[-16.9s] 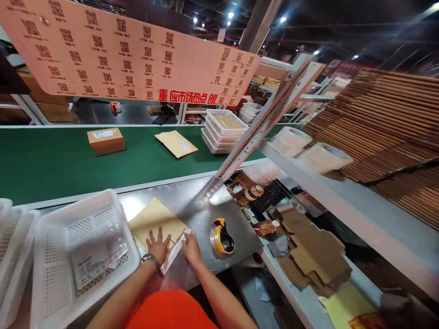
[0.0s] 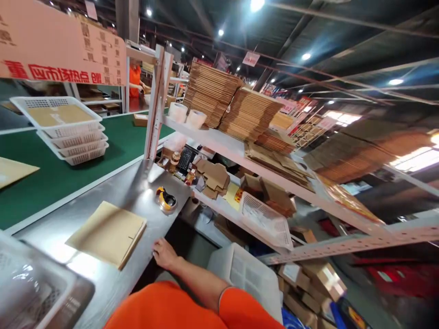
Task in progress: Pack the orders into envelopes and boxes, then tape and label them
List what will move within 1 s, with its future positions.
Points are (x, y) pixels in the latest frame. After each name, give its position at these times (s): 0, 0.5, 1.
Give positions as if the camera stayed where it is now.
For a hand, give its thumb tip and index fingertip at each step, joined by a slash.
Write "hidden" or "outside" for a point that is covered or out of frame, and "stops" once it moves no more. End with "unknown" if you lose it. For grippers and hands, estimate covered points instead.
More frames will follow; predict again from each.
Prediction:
right hand: (155, 255)/(151, 255) (159, 243)/(155, 241) (141, 249)/(139, 242)

